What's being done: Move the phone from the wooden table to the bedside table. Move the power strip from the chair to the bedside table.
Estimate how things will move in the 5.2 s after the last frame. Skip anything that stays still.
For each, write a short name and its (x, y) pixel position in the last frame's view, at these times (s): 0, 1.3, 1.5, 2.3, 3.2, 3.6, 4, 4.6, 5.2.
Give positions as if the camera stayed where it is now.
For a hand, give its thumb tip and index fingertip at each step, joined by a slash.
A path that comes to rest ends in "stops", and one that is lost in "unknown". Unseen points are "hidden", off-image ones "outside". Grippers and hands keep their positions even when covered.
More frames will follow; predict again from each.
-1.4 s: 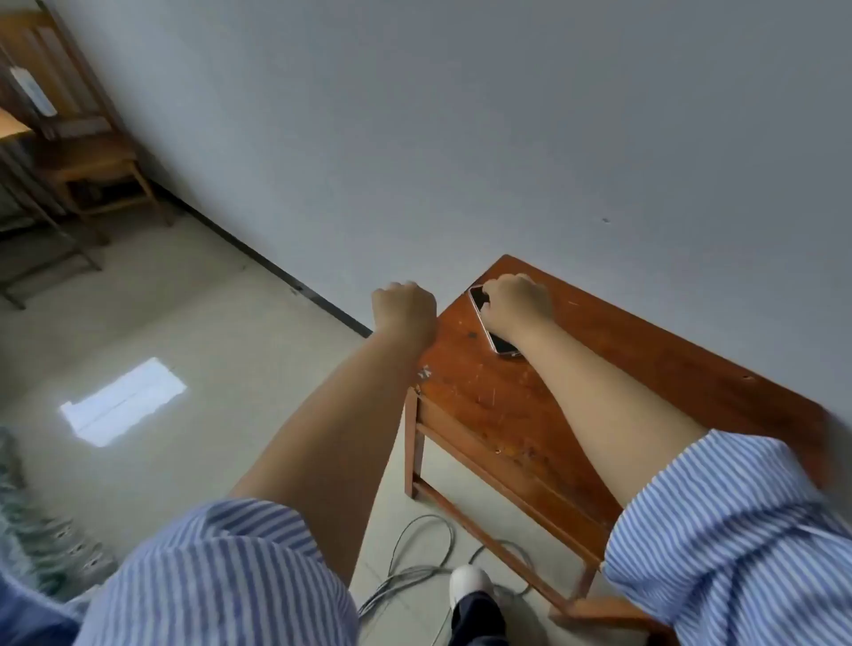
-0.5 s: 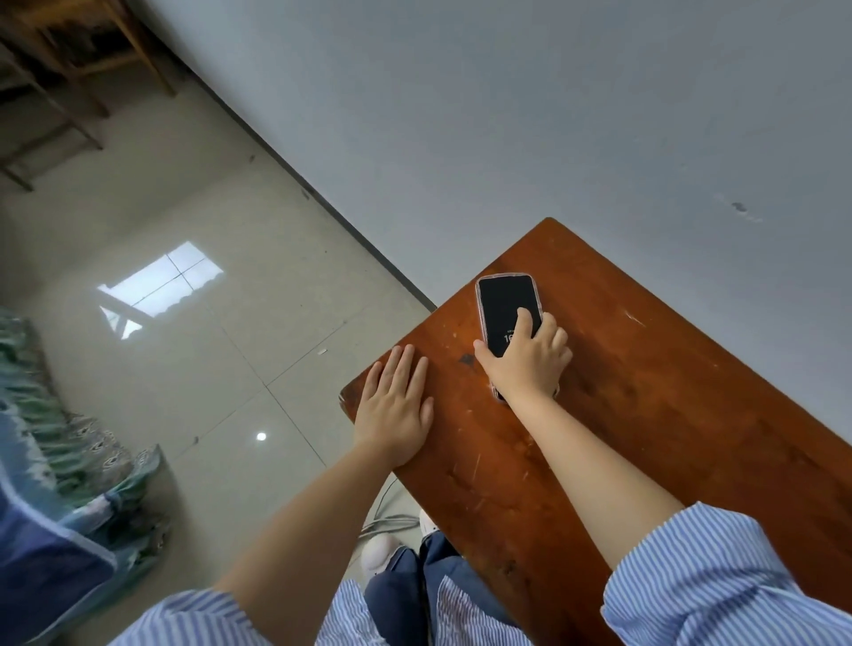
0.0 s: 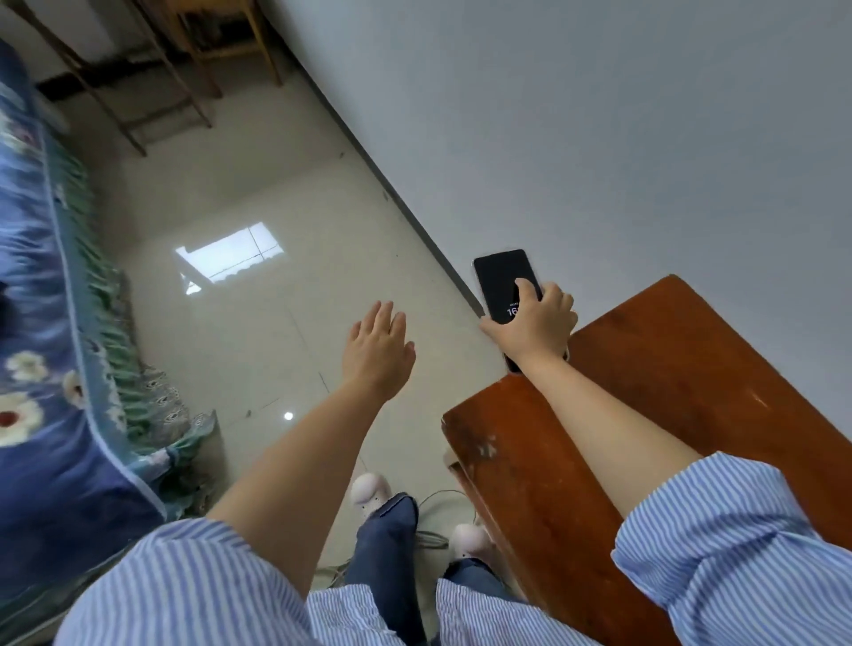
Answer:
black smartphone in clear case: (516, 309) outside outside outside outside stops
left hand: (409, 336)/(396, 304) outside outside outside outside outside outside outside outside
right hand: (483, 314)/(521, 283) outside outside outside outside outside outside outside outside

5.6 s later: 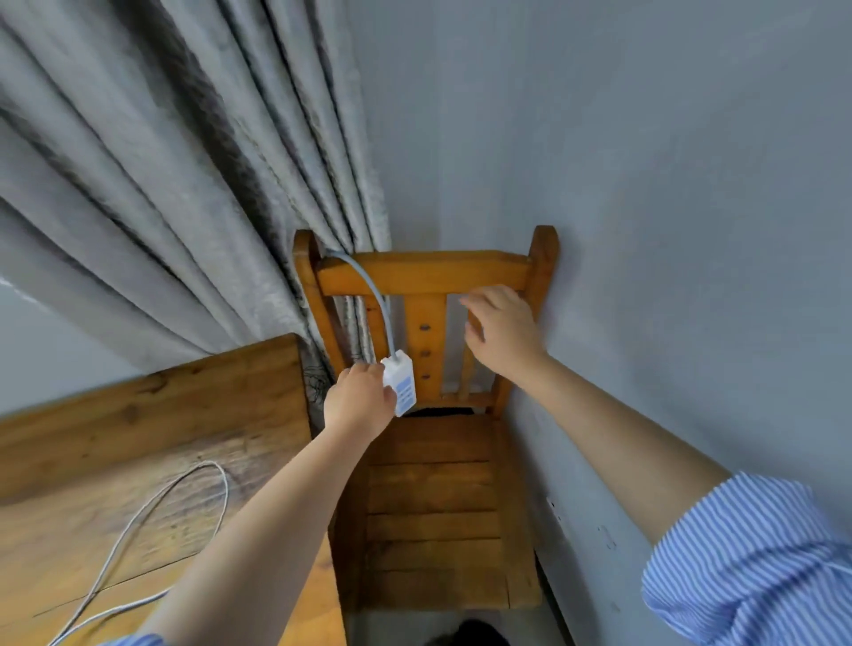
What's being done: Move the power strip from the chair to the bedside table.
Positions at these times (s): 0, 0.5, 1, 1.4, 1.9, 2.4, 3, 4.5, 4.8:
white power strip: (401, 384) (398, 379) (374, 372) (322, 377) (286, 504) outside outside (119, 460) (127, 454)
left hand: (386, 382)/(378, 362) (381, 286)/(377, 299) (317, 232)/(322, 251) (267, 257)/(278, 279) (133, 399)/(135, 424) outside outside (96, 484)/(97, 454) (101, 478)/(106, 440)
right hand: (470, 324)/(462, 300) (431, 266)/(422, 247) (429, 259)/(419, 249) (428, 267)/(422, 270) (209, 345)/(181, 305) outside (258, 641)/outside (219, 420)/(214, 413) (220, 420)/(218, 410)

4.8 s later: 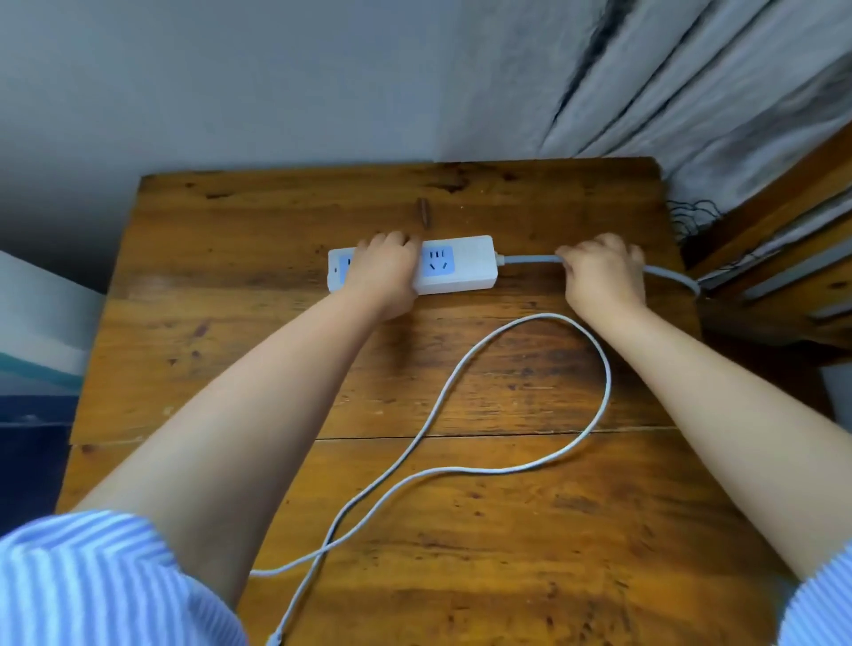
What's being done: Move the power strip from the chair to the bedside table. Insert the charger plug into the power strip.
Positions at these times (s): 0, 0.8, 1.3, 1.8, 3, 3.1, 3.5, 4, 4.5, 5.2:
white charger plug: hidden (181, 576) (318, 494) (429, 431) (412, 245) (405, 246) (399, 256) hidden hidden (404, 264)
white charging cable: (479, 420) (482, 415) (530, 394) (578, 352) (486, 345) (488, 340) (482, 331) (479, 326) (471, 349) (498, 380)
left hand: (409, 290)/(411, 240) (192, 597)/(187, 518) (310, 505)/(306, 451) (403, 448)/(409, 375) (332, 399)/(288, 354) (333, 399)/(288, 354) (331, 399)/(287, 353) (329, 399)/(285, 352) (330, 400)/(287, 354) outside/(205, 584)
right hand: (579, 262)/(562, 245) (270, 576)/(280, 547) (436, 489)/(427, 489) (492, 451)/(494, 421) (429, 249)/(423, 223) (423, 245)/(419, 226) (417, 248)/(420, 238) (399, 261)/(402, 255) (406, 272)/(400, 245) (329, 595)/(293, 562)

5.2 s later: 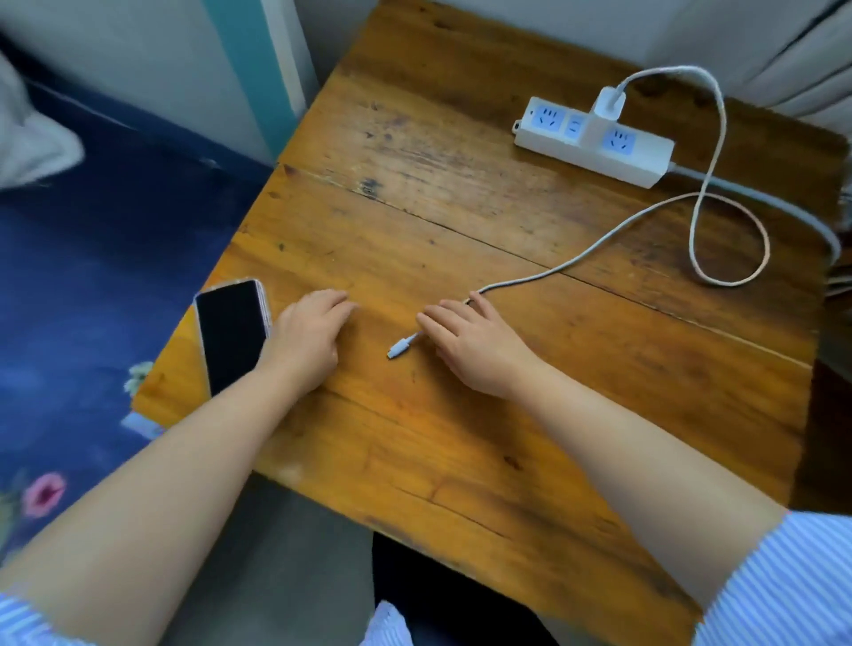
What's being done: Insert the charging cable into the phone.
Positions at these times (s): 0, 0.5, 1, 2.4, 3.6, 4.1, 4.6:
black smartphone in clear case: (236, 344) (240, 354) (246, 349) (301, 414) (266, 309) stops
white charging cable: (666, 204) (631, 252) (577, 298) (559, 344) (598, 265) stops
left hand: (325, 326)/(348, 293) (216, 410)/(269, 352) (226, 385)/(301, 348) (292, 464)/(341, 373) (289, 354)/(322, 275) (289, 339)/(332, 273) (421, 410)/(416, 356)
right hand: (437, 337)/(417, 306) (419, 430)/(414, 420) (391, 431)/(390, 413) (367, 451)/(370, 439) (441, 400)/(432, 365) (440, 407)/(433, 363) (475, 437)/(479, 399)

